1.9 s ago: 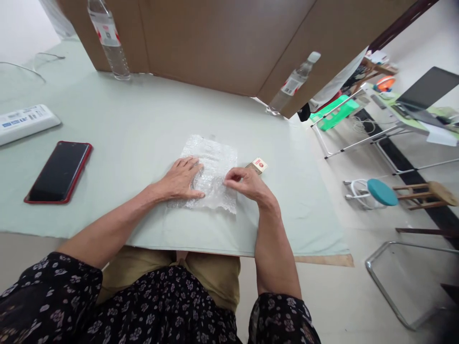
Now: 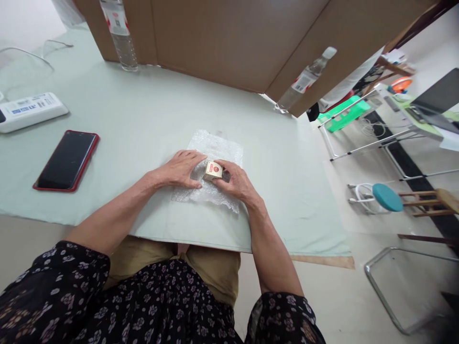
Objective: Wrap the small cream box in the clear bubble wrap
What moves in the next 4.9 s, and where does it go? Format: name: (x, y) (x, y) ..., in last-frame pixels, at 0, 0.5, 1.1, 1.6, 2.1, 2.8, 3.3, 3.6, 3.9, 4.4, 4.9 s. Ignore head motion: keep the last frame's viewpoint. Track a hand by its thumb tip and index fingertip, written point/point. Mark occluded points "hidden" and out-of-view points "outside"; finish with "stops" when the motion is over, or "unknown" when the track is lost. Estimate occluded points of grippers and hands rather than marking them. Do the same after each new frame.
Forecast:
clear bubble wrap sheet: (212, 171) (212, 171) (216, 160) (215, 159) (216, 161) (215, 160) (212, 159) (212, 159) (212, 158) (219, 158) (222, 157)
left hand: (200, 185)/(207, 159) (197, 172)/(206, 152) (212, 184)/(209, 170) (212, 166)/(202, 169) (212, 167)/(202, 170) (208, 169)/(204, 167) (194, 164)/(189, 154) (193, 170)/(183, 163) (199, 172)/(194, 170) (205, 167)/(202, 164) (209, 172)/(212, 167)
right hand: (215, 180)/(211, 162) (221, 186)/(223, 167) (223, 176)/(223, 179) (218, 167)/(222, 170) (220, 169)/(220, 172) (207, 178)/(208, 173) (207, 176)/(205, 168) (208, 176)/(205, 168) (207, 176)/(205, 169) (208, 176)/(205, 168) (210, 179)/(209, 173)

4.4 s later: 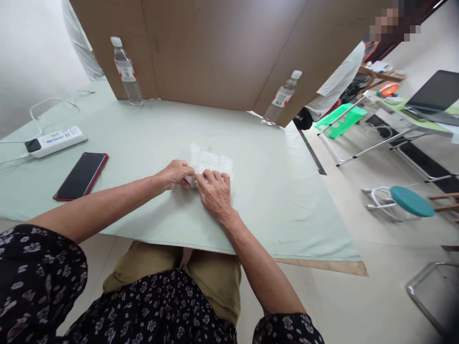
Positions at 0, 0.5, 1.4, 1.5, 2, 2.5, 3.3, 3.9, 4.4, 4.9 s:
left hand: (195, 175)/(192, 172) (199, 179)/(202, 175) (199, 179)/(205, 177) (199, 179)/(205, 176) (202, 182)/(206, 179) (202, 181)/(205, 175) (201, 183)/(204, 176) (203, 182)/(205, 177) (204, 182)/(211, 177) (203, 182)/(207, 172)
right hand: (199, 182)/(196, 176) (200, 185)/(199, 180) (222, 179)/(233, 171) (218, 179)/(233, 169) (215, 176)/(227, 165) (212, 174)/(223, 162) (209, 178)/(215, 162) (222, 175)/(231, 169) (206, 165)/(214, 167) (208, 168)/(207, 169)

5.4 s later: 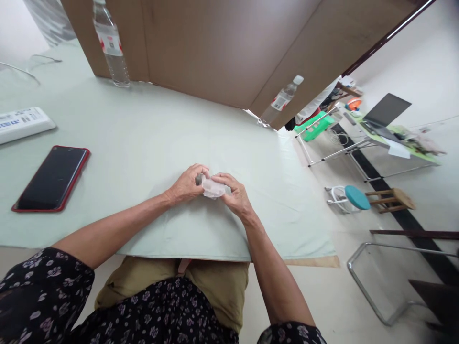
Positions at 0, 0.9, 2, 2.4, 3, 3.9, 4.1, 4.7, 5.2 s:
right hand: (213, 189)/(209, 180) (212, 186)/(208, 176) (219, 182)/(211, 182) (214, 182)/(205, 185) (213, 173)/(213, 169) (202, 202)/(208, 179) (204, 198)/(206, 180) (209, 191)/(211, 177) (210, 188)/(212, 176)

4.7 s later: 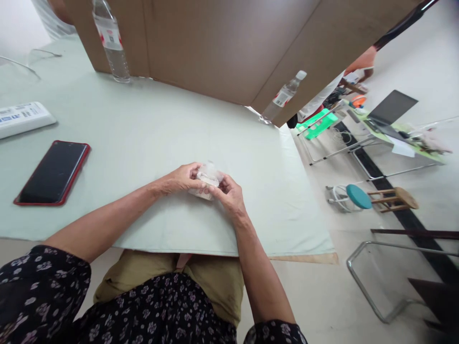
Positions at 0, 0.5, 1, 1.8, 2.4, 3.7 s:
small cream box: hidden hidden (205, 190) (205, 186) (202, 183) (201, 180)
left hand: (207, 187)/(210, 174) (206, 188)/(212, 177) (206, 189)/(212, 177) (205, 181)/(209, 175) (203, 172)/(205, 178) (201, 174)/(200, 173)
right hand: (209, 187)/(211, 173) (210, 184)/(212, 172) (213, 172)/(213, 171) (209, 167)/(209, 170) (205, 179)/(201, 178) (199, 186)/(200, 176)

